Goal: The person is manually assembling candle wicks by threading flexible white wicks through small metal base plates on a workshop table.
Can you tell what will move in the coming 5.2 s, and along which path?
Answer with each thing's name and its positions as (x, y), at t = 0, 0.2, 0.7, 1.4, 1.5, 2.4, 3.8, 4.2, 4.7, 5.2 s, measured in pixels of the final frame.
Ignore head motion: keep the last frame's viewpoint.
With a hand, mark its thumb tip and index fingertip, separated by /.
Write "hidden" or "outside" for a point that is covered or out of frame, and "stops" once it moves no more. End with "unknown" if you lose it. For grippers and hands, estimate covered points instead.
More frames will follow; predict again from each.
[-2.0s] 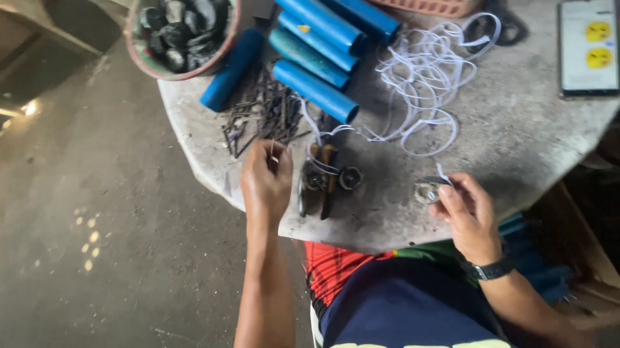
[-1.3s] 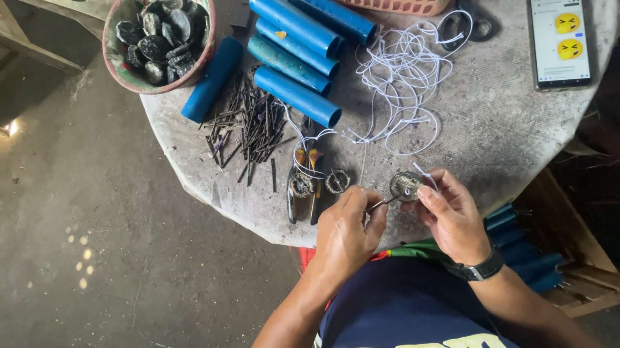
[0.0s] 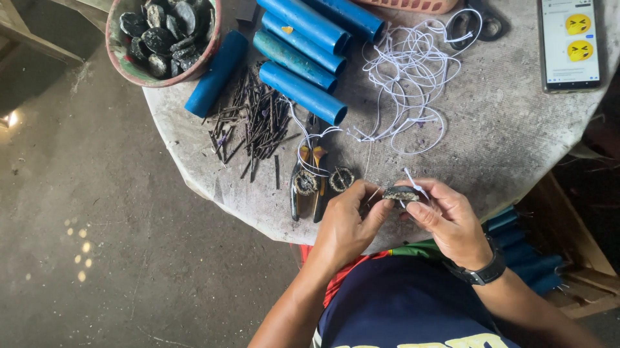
round black base disc: (401, 194) (401, 194) (404, 234) (333, 203) (349, 205) (336, 180) stops
round black base disc: hidden hidden hidden hidden hidden hidden (279, 88) (388, 160) (409, 169) (380, 199)
knotted white wick loop: (415, 184) (415, 183) (442, 164) (273, 182) (304, 187) (295, 201) stops
thin metal hook tool with dark handle: (370, 198) (370, 198) hidden hidden hidden hidden hidden hidden (401, 184) (362, 212)
left hand: (390, 201)/(380, 194) (387, 199)/(387, 198) (387, 228)/(394, 234) (327, 212)/(326, 200) (347, 211)/(339, 205) (221, 185)/(229, 174) (238, 181)/(243, 170) (335, 216)/(344, 198) (390, 206)/(396, 185) (379, 209)/(380, 212)
right hand: (408, 204)/(400, 181) (410, 203)/(401, 183) (447, 177)/(432, 177) (459, 168)/(445, 155) (444, 171)/(433, 160) (222, 72)/(216, 67) (286, 92)/(283, 84) (401, 171)/(401, 160) (422, 183)/(430, 170) (395, 217)/(403, 208)

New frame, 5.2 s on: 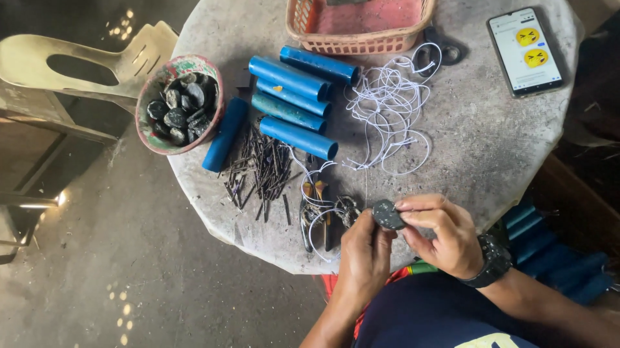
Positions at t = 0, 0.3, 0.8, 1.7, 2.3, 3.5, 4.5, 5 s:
round black base disc: (387, 215) (370, 232) (369, 237) (418, 229) (412, 233) (402, 211) (417, 192) (417, 192)
knotted white wick loop: (407, 153) (407, 153) (408, 139) (489, 135) (489, 148) (411, 207) (426, 181) (427, 182)
thin metal hook tool with dark handle: (373, 230) (355, 249) (355, 253) hidden hidden (404, 226) (256, 208) (252, 190)
left hand: (389, 225)/(390, 227) (367, 237)/(371, 249) (369, 242)/(373, 253) (413, 234)/(412, 250) (408, 239)/(411, 252) (403, 234)/(414, 229) (259, 200)/(258, 201) (268, 172)/(272, 173)
right hand: (405, 229)/(410, 220) (419, 168)/(419, 159) (398, 154)/(397, 153) (494, 152)/(491, 156) (497, 151)/(496, 152) (414, 213)/(409, 201) (426, 194)/(427, 186) (427, 193)/(427, 186)

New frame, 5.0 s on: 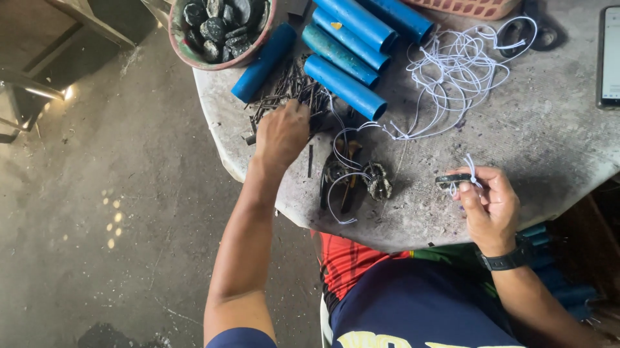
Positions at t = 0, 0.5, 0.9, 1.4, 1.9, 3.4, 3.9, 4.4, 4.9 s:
round black base disc: (453, 180) (453, 180) (451, 180) (440, 182) (433, 185) (438, 219) (336, 161) (364, 164) (363, 169)
knotted white wick loop: (472, 171) (471, 171) (469, 171) (460, 170) (455, 176) (461, 181) (387, 143) (323, 130) (316, 154)
thin metal hook tool with dark handle: (281, 131) (280, 114) (282, 146) (373, 178) (391, 181) hidden hidden hidden hidden
short dark stick: hidden (286, 105) (306, 131) (413, 180) (427, 184) hidden hidden hidden hidden
left hand: (300, 117)/(302, 119) (297, 116)/(296, 120) (300, 120)/(293, 128) (408, 183)/(407, 173) (418, 180)/(420, 173) (423, 216)/(416, 231) (334, 172)/(345, 165) (358, 169)/(350, 155) (251, 166)/(263, 164)
right hand: (466, 183)/(466, 176) (465, 184)/(466, 176) (462, 182)/(463, 176) (457, 187)/(452, 167) (453, 194)/(447, 172) (472, 188)/(449, 181) (480, 171)/(467, 159) (483, 176)/(469, 162) (468, 168)/(456, 155)

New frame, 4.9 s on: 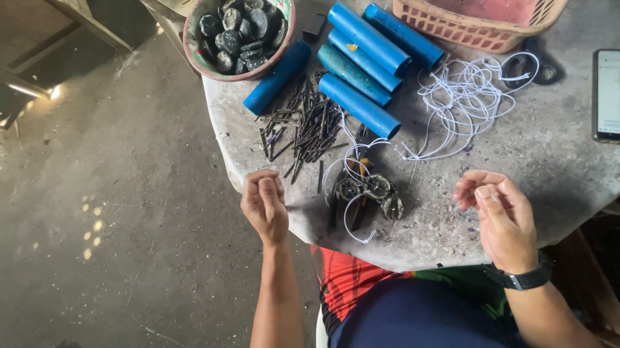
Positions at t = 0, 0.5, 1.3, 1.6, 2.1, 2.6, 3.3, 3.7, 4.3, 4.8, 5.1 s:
round black base disc: hidden hidden hidden hidden hidden (303, 83) (491, 226) (489, 236) (479, 230) stops
thin metal hook tool with dark handle: hidden hidden (255, 184) (252, 185) (257, 182) (324, 200) (466, 240) (463, 240) (459, 240) stops
left hand: (267, 179)/(278, 178) (262, 171)/(277, 169) (253, 181)/(271, 179) (254, 180)/(271, 176) (259, 178)/(272, 176) (261, 174)/(275, 172) (450, 246)/(456, 237) (464, 243)/(458, 235) (448, 233)/(444, 227) (455, 240)/(451, 237) (456, 241)/(451, 235)
right hand: (481, 190)/(468, 177) (433, 137)/(424, 126) (212, 32)/(202, 28) (215, 22)/(208, 14) (230, 50)/(221, 26) (313, 71)/(297, 66) (482, 232)/(484, 204) (477, 247)/(491, 201) (469, 241)/(476, 197) (471, 244)/(484, 198) (474, 241)/(483, 198)

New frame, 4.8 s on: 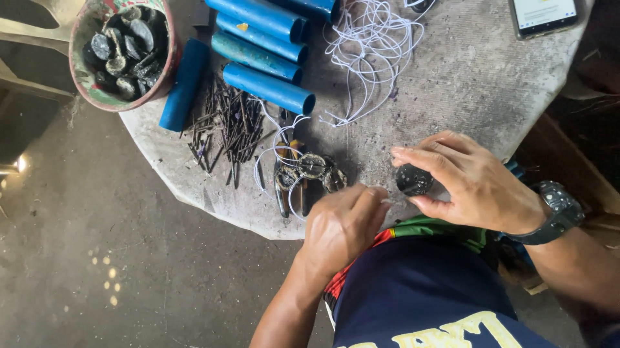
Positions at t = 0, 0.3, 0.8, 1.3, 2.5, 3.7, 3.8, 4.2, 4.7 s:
round black base disc: (414, 179) (414, 179) (404, 179) (422, 159) (378, 191) (368, 192) (373, 187) (382, 191) (372, 201)
knotted white wick loop: hidden hidden hidden hidden hidden (487, 35) (462, 56) (422, 114) (408, 157)
thin metal hook tool with dark handle: (387, 200) (388, 198) (395, 194) (371, 191) (358, 206) (348, 212) (353, 208) hidden hidden
left hand: (386, 200)/(382, 197) (387, 200)/(382, 196) (392, 198)/(383, 195) (378, 196)/(372, 182) (359, 213)/(374, 208) (359, 211)/(366, 212) (363, 208)/(369, 211) (372, 207)/(382, 208) (367, 210)/(375, 215)
right hand: (413, 195)/(399, 149) (415, 191)/(399, 149) (413, 197)/(386, 152) (443, 168)/(422, 126) (405, 191)/(389, 147) (491, 24)/(477, 29) (476, 58)/(452, 74) (442, 110)/(417, 119) (425, 112)/(413, 127)

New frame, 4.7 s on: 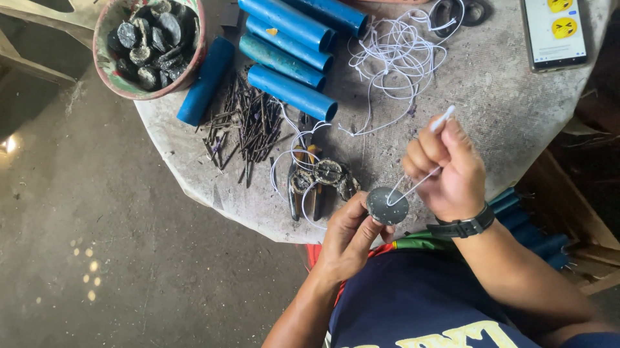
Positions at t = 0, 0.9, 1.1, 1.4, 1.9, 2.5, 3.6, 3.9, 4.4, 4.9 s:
round black base disc: (387, 205) (387, 200) (393, 193) (398, 189) (412, 180) (409, 184) (404, 187) (405, 183) (412, 175) (404, 185)
knotted white wick loop: (426, 164) (406, 216) (404, 210) (412, 188) (429, 173) (424, 184) (420, 187) (418, 182) (426, 166) (417, 176)
thin metal hook tool with dark handle: hidden hidden hidden (395, 211) hidden hidden hidden hidden hidden (366, 175)
short dark stick: hidden hidden hidden hidden hidden hidden hidden hidden (362, 172) (400, 184)
left hand: (383, 213)/(390, 219) (383, 206)/(388, 227) (385, 204)/(394, 219) (391, 214)/(403, 217) (316, 197)/(318, 199) (231, 140)/(231, 145) (220, 118)/(226, 114) (235, 125)/(233, 120) (362, 177)/(363, 168) (394, 182)/(389, 178)
right hand: (446, 124)/(434, 136) (398, 211)/(399, 199) (403, 202)/(408, 191) (409, 191)/(413, 181) (426, 181)/(428, 172) (421, 190)/(427, 180) (417, 193)/(420, 181) (417, 189)/(419, 177) (429, 180)/(423, 159) (420, 191)/(412, 166)

